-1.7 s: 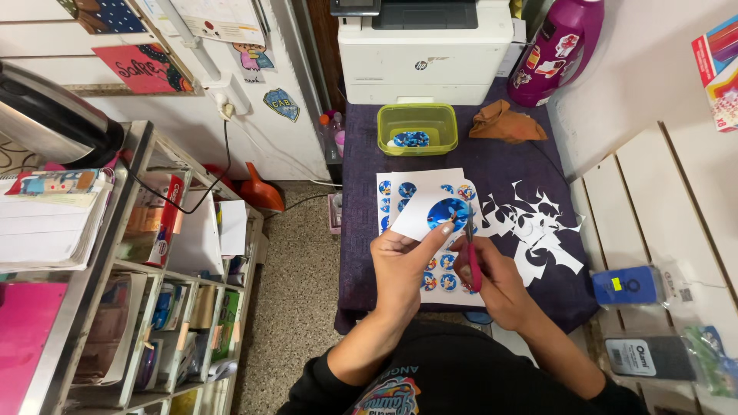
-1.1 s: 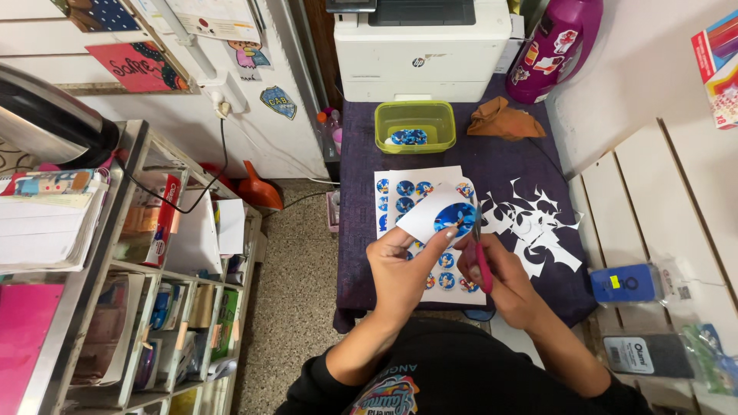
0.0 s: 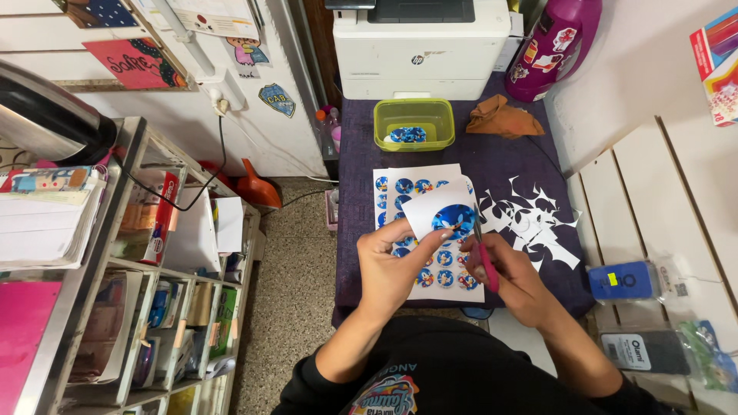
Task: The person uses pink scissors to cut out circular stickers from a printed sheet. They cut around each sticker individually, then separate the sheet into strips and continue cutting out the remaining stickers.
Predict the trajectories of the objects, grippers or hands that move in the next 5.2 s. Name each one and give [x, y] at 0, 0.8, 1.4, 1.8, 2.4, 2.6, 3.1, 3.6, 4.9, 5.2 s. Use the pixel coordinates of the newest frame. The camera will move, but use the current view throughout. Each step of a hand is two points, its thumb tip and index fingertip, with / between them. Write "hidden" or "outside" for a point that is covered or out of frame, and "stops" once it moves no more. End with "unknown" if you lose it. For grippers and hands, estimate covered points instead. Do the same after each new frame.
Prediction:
pink scissors: [483, 250] [472, 239] [481, 240] [480, 241] [483, 241] [482, 240] [488, 242] [492, 240] [493, 236] [489, 232]
round blue Sonic sticker: [454, 221] [449, 197] [455, 204] [452, 205] [457, 207] [455, 207] [458, 207] [463, 210] [466, 204] [470, 196]
left hand: [447, 236]/[437, 221] [454, 213]/[452, 209] [459, 215]/[456, 212] [452, 217]/[448, 222] [462, 216]/[462, 224] [462, 216]/[460, 228] [458, 218]/[455, 231] [459, 220]/[456, 232] [457, 212]/[456, 223] [470, 204]/[472, 209]
right hand: [479, 269]/[463, 251] [466, 256]/[455, 241] [476, 256]/[460, 243] [472, 257]/[460, 242] [477, 257]/[463, 243] [476, 256]/[461, 241] [482, 261]/[469, 242] [489, 257]/[473, 241] [485, 254]/[472, 240] [482, 249]/[466, 235]

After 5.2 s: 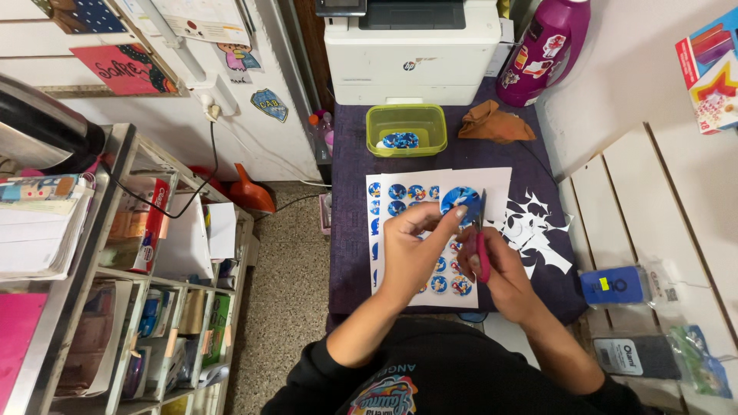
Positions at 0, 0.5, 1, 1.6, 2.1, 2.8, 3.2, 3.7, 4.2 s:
round blue Sonic sticker: [461, 204] [462, 212] [456, 216] [449, 218] [452, 203] [460, 208] stops
left hand: [462, 212]/[464, 218] [458, 219]/[457, 225] [450, 220]/[452, 223] [443, 223]/[444, 230] [461, 212]/[461, 225] [460, 214]/[460, 228] [460, 218]/[462, 228] [456, 216]/[464, 228] [461, 222]/[468, 229]
right hand: [474, 257]/[459, 242] [478, 261]/[462, 245] [473, 265]/[458, 249] [474, 262]/[460, 254] [464, 257]/[452, 247] [469, 262]/[455, 261] [465, 268]/[459, 258] [473, 264]/[459, 249] [479, 263]/[463, 256]

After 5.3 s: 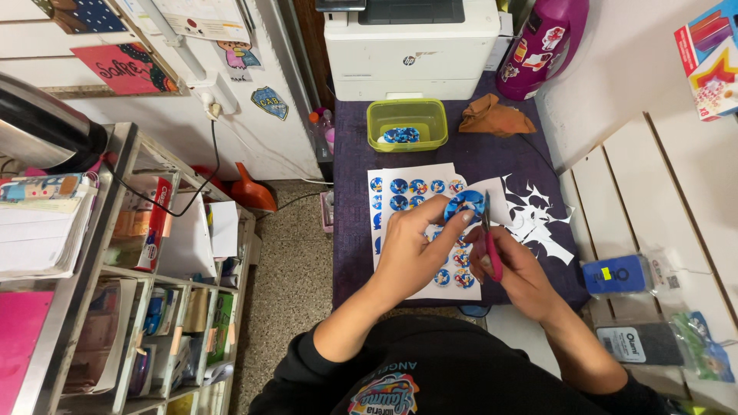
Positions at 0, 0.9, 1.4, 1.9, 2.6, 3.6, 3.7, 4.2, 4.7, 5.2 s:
round blue Sonic sticker: [465, 206] [459, 206] [452, 209] [449, 204] [455, 205] [450, 208] [448, 206] [448, 203] [448, 209] [446, 212]
left hand: [458, 215]/[462, 225] [465, 208]/[457, 221] [460, 212]/[452, 224] [451, 209]/[448, 217] [459, 206]/[458, 213] [454, 210]/[449, 223] [453, 210]/[446, 225] [448, 203]/[447, 212] [450, 208]/[452, 213] [446, 209]/[448, 219]
right hand: [485, 257]/[469, 243] [478, 256]/[463, 235] [477, 259]/[461, 245] [474, 259]/[466, 253] [477, 255]/[465, 251] [477, 257]/[474, 262] [479, 258]/[478, 262] [475, 256]/[470, 258] [477, 260]/[470, 257] [478, 259]/[465, 252]

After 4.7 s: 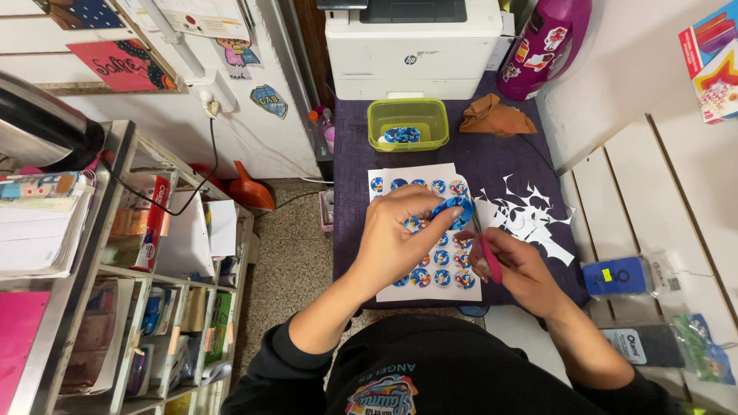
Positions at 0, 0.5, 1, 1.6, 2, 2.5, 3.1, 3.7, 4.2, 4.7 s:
pink scissors: [484, 244] [484, 247] [492, 243] [519, 231] [533, 236] [521, 243] [498, 249] [500, 245] [466, 206] [498, 206]
round blue Sonic sticker: [452, 211] [449, 214] [456, 210] [504, 196] [433, 136] [405, 138] stops
sheet of round Sonic stickers: [424, 233] [424, 233] [424, 233] [424, 233] [424, 233] [424, 233] [423, 235] [423, 226] [339, 186] [308, 192]
left hand: [454, 210]/[456, 215] [450, 211]/[451, 221] [457, 205]/[454, 217] [507, 199]/[503, 199] [438, 134]/[430, 133] [405, 147]/[392, 144] [380, 264]/[369, 261] [389, 264]/[388, 250] [334, 263]/[323, 250] [317, 278]/[302, 268]
right hand: [479, 262]/[473, 258] [480, 261]/[468, 254] [488, 256]/[478, 254] [515, 243]/[505, 239] [527, 243]/[516, 242] [513, 252]/[506, 250] [492, 245]/[488, 252] [493, 245]/[490, 249] [460, 213]/[459, 197] [491, 212]/[495, 196]

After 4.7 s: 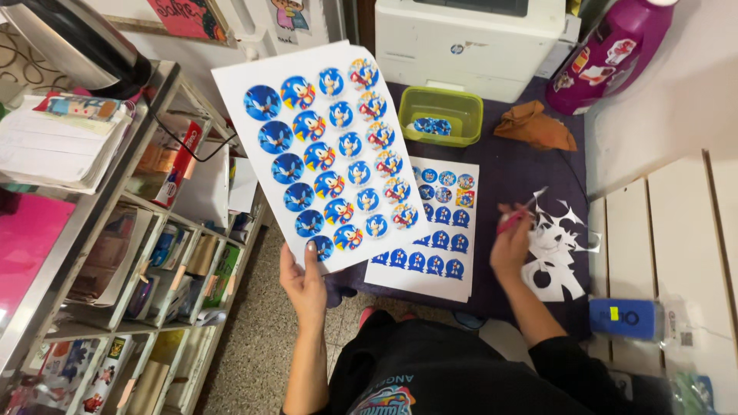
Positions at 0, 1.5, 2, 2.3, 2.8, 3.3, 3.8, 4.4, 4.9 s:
pink scissors: [517, 214] [440, 254] [422, 245] [438, 250] [439, 256] [443, 261] [442, 256] [444, 258] [447, 261]
sheet of round Sonic stickers: [323, 156] [342, 75] [366, 47] [374, 65] [368, 82] [383, 99] [384, 100] [396, 109] [392, 110]
left hand: [314, 243]/[301, 230] [281, 169]/[287, 156] [290, 157]/[290, 139] [310, 182]/[308, 162] [309, 201]/[305, 182] [322, 208]/[321, 191] [325, 207]/[324, 194] [331, 211]/[329, 193] [331, 213]/[330, 195]
right hand: [508, 219]/[516, 204] [442, 251]/[441, 234] [412, 258]/[411, 261] [431, 264]/[428, 267] [430, 271]/[420, 263] [433, 274]/[423, 266] [435, 269]/[424, 264] [433, 269]/[427, 271] [438, 277]/[425, 265]

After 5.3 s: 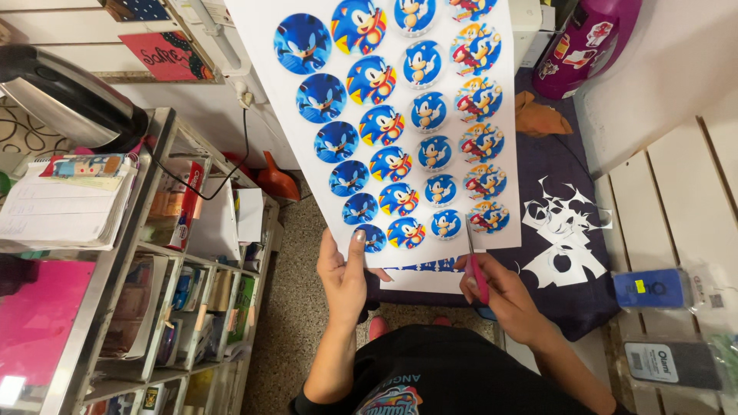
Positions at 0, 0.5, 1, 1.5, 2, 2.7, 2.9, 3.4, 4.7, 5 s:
pink scissors: [475, 263] [467, 261] [492, 264] [489, 259] [516, 259] [511, 263] [515, 270] [515, 272] [520, 270] [524, 274]
sheet of round Sonic stickers: [400, 129] [401, 132] [388, 130] [406, 137] [418, 134] [435, 135] [446, 136] [450, 138] [472, 143] [480, 147]
left hand: [359, 236]/[355, 220] [357, 233]/[355, 217] [357, 230]/[353, 218] [362, 234]/[358, 219] [379, 231]/[377, 217] [390, 241]/[386, 227] [389, 250]/[384, 233] [389, 255]/[383, 239] [398, 251]/[398, 238] [402, 251]/[401, 237]
right hand: [468, 279]/[454, 271] [467, 279]/[450, 273] [508, 288]/[494, 293] [499, 276]/[471, 267] [540, 269]/[495, 248] [502, 281]/[488, 274] [503, 283]/[490, 262] [507, 282]/[493, 267] [505, 276]/[498, 256] [510, 273]/[502, 240]

